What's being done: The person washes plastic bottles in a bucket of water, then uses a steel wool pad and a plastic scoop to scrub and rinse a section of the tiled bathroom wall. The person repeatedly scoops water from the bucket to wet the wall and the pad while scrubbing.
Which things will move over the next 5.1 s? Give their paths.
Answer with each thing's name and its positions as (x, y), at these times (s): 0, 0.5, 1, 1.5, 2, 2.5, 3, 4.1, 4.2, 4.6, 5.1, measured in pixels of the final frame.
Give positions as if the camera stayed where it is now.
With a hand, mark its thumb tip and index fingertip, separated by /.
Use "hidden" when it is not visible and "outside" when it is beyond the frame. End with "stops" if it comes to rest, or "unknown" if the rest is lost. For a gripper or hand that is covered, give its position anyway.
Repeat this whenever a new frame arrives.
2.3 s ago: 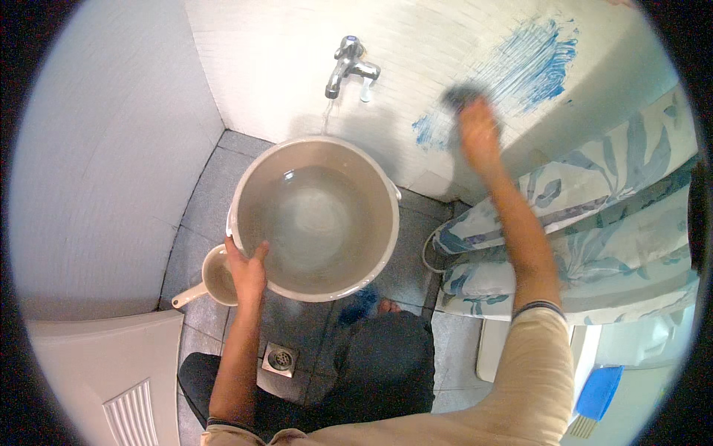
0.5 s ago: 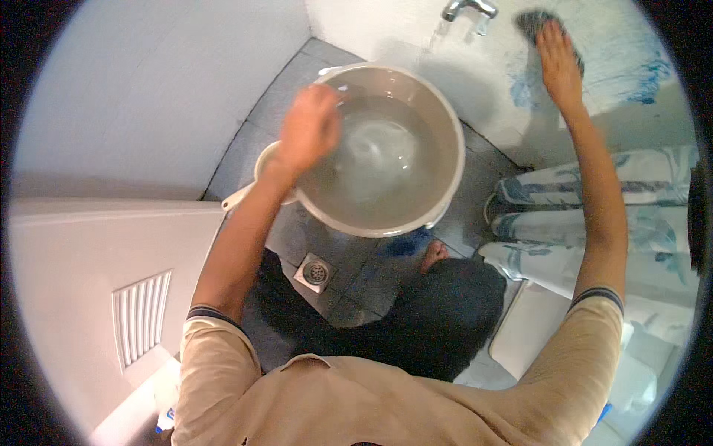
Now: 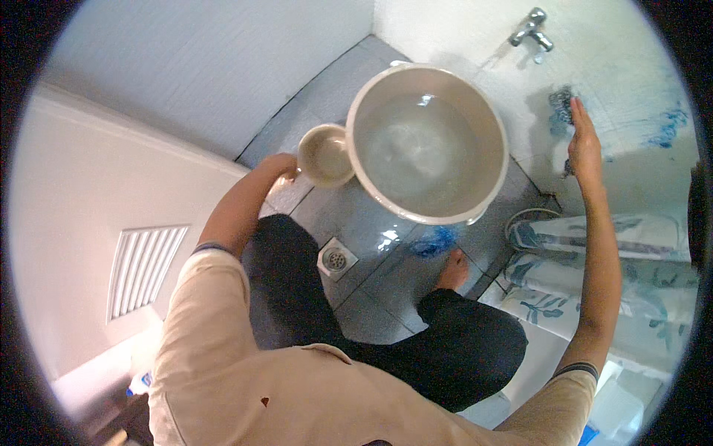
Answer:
beige plastic water scoop: (325, 156) (361, 62) (422, 163) (594, 131) hidden hidden (644, 142) (460, 115) (450, 131) (431, 137) (421, 120)
gray steel wool pad: (564, 111) (597, 147) (599, 163) (607, 183) (610, 186) (598, 195) (595, 203) (642, 121) hidden (555, 108) (523, 100)
left hand: (291, 188)/(289, 177) (284, 126)/(285, 90) (397, 176)/(392, 180) (496, 28)/(514, 77) unknown
right hand: (585, 136)/(572, 104) (606, 172)/(605, 142) (605, 191)/(606, 159) (611, 210)/(615, 179) (614, 213)/(616, 181) (604, 218)/(602, 191) (603, 226)/(599, 201) (630, 143)/(635, 126) (664, 138)/(675, 129) (555, 119)/(554, 103) (522, 113)/(517, 95)

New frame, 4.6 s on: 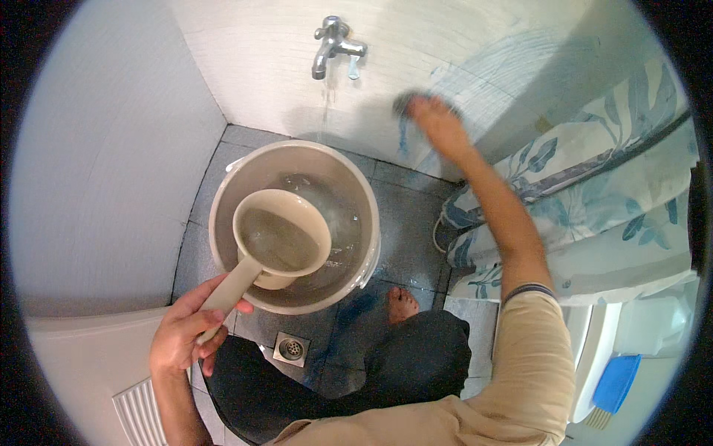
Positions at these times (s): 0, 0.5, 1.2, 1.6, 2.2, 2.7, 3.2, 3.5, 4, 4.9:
beige plastic water scoop: (280, 237) (269, 219) (269, 212) (282, 205) (293, 212) (292, 214) (297, 213) (300, 211) stops
gray steel wool pad: (421, 105) (387, 115) outside (391, 18) outside outside hidden outside (495, 49) (542, 10)
left hand: (216, 315)/(229, 280) (248, 282)/(245, 260) (263, 280)/(253, 259) (278, 274)/(268, 258) (280, 263)/(272, 252) (284, 260)/(276, 249) (282, 258)/(273, 247) (277, 260)/(269, 251) stops
right hand: (427, 117)/(418, 101) (392, 130)/(379, 114) (430, 15)/outside (393, 26)/(377, 7) outside (390, 3)/outside unknown

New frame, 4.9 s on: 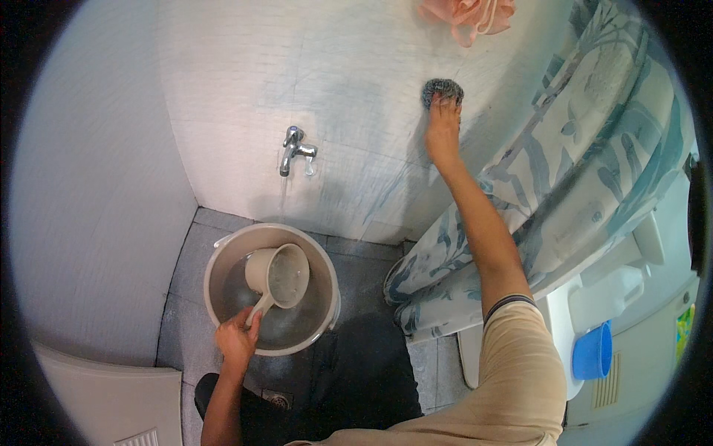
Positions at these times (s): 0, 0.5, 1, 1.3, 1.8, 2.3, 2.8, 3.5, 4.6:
gray steel wool pad: (442, 95) (468, 63) (348, 219) (314, 163) (269, 161) (240, 166) (362, 144) (455, 131) (268, 190)
right hand: (445, 103)/(451, 79) (453, 82)/(465, 60) (352, 230)/(341, 220) (322, 189)/(313, 175) (281, 183)/(270, 171) (252, 184)/(241, 173) (367, 171)/(351, 156) (449, 156)/(440, 138) (276, 201)/(266, 192)

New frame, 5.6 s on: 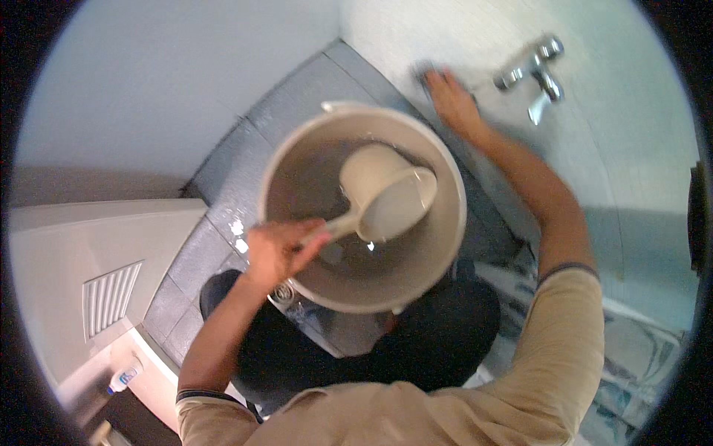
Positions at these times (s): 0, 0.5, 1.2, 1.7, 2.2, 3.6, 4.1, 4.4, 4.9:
gray steel wool pad: (430, 77) (485, 166) (483, 119) (477, 163) (488, 186) hidden hidden hidden hidden
left hand: (325, 237)/(319, 225) (329, 239)/(323, 225) (332, 242)/(317, 229) (334, 253)/(314, 238) (352, 264)/(331, 251) (163, 419)/(172, 415) (169, 435)/(176, 432) stops
right hand: (439, 102)/(434, 83) (490, 174)/(485, 159) (502, 152)/(493, 135) (492, 186)/(484, 171) (475, 195)/(473, 188) unknown

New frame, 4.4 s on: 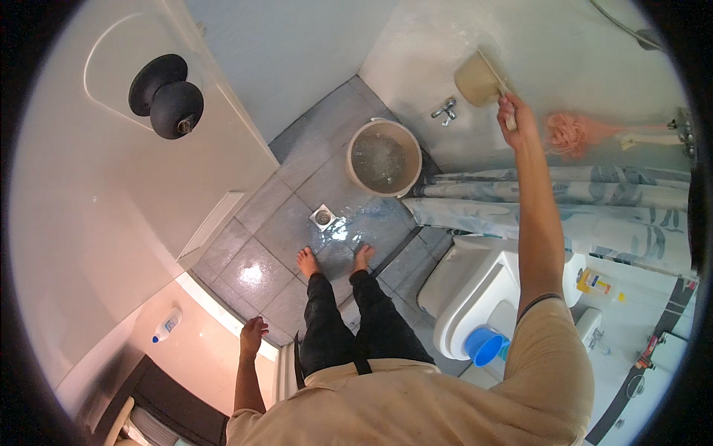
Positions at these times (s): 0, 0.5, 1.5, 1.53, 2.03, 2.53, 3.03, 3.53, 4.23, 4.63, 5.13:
beige plastic water scoop: (480, 78) (472, 133) (509, 157) (510, 162) (472, 143) (458, 176) (382, 156) (382, 150) stops
gray steel wool pad: hidden hidden hidden hidden hidden hidden hidden hidden (489, 120) (458, 66) (456, 63)
left hand: (258, 319)/(262, 319) (253, 321)/(255, 321) (247, 315)/(249, 315) (249, 314)/(250, 314) (241, 308)/(242, 308) (266, 274)/(268, 274) (340, 174)/(334, 167) (349, 139)/(346, 131) stops
right hand: (506, 94)/(504, 96) (512, 144)/(512, 146) (522, 179)/(521, 182) (523, 185)/(522, 187) (488, 153)/(488, 155) (465, 178)/(464, 182) (403, 179)/(399, 177) (419, 161)/(426, 159) (486, 131)/(485, 118) (455, 72)/(445, 60) (453, 72)/(444, 60)

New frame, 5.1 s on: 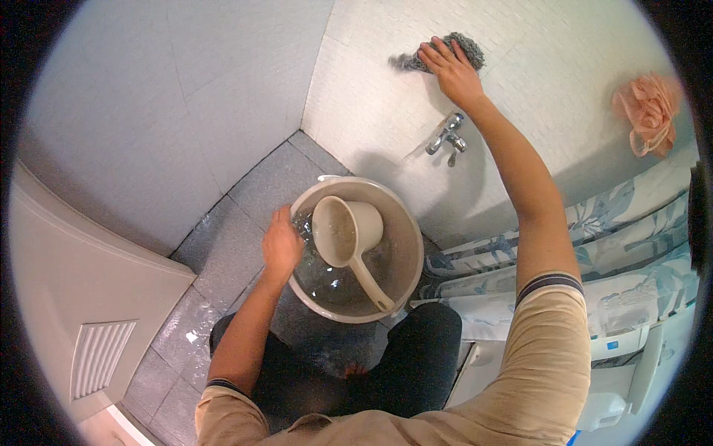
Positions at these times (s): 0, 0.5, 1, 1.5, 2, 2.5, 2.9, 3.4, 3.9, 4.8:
gray steel wool pad: (448, 54) (457, 53) (481, 52) (588, 169) (576, 152) (585, 173) (529, 224) (557, 211) (607, 146) (644, 165)
left hand: (291, 230)/(288, 207) (290, 229)/(287, 208) (288, 228)/(287, 207) (284, 227)/(284, 205) stops
right hand: (445, 70)/(427, 52) (450, 69)/(433, 49) (476, 66)/(457, 43) (581, 182)/(577, 157) (567, 158)/(564, 134) (581, 180)/(578, 156) (522, 230)/(517, 211) (553, 219)/(558, 200) (599, 149)/(602, 127) (635, 161)/(646, 148)

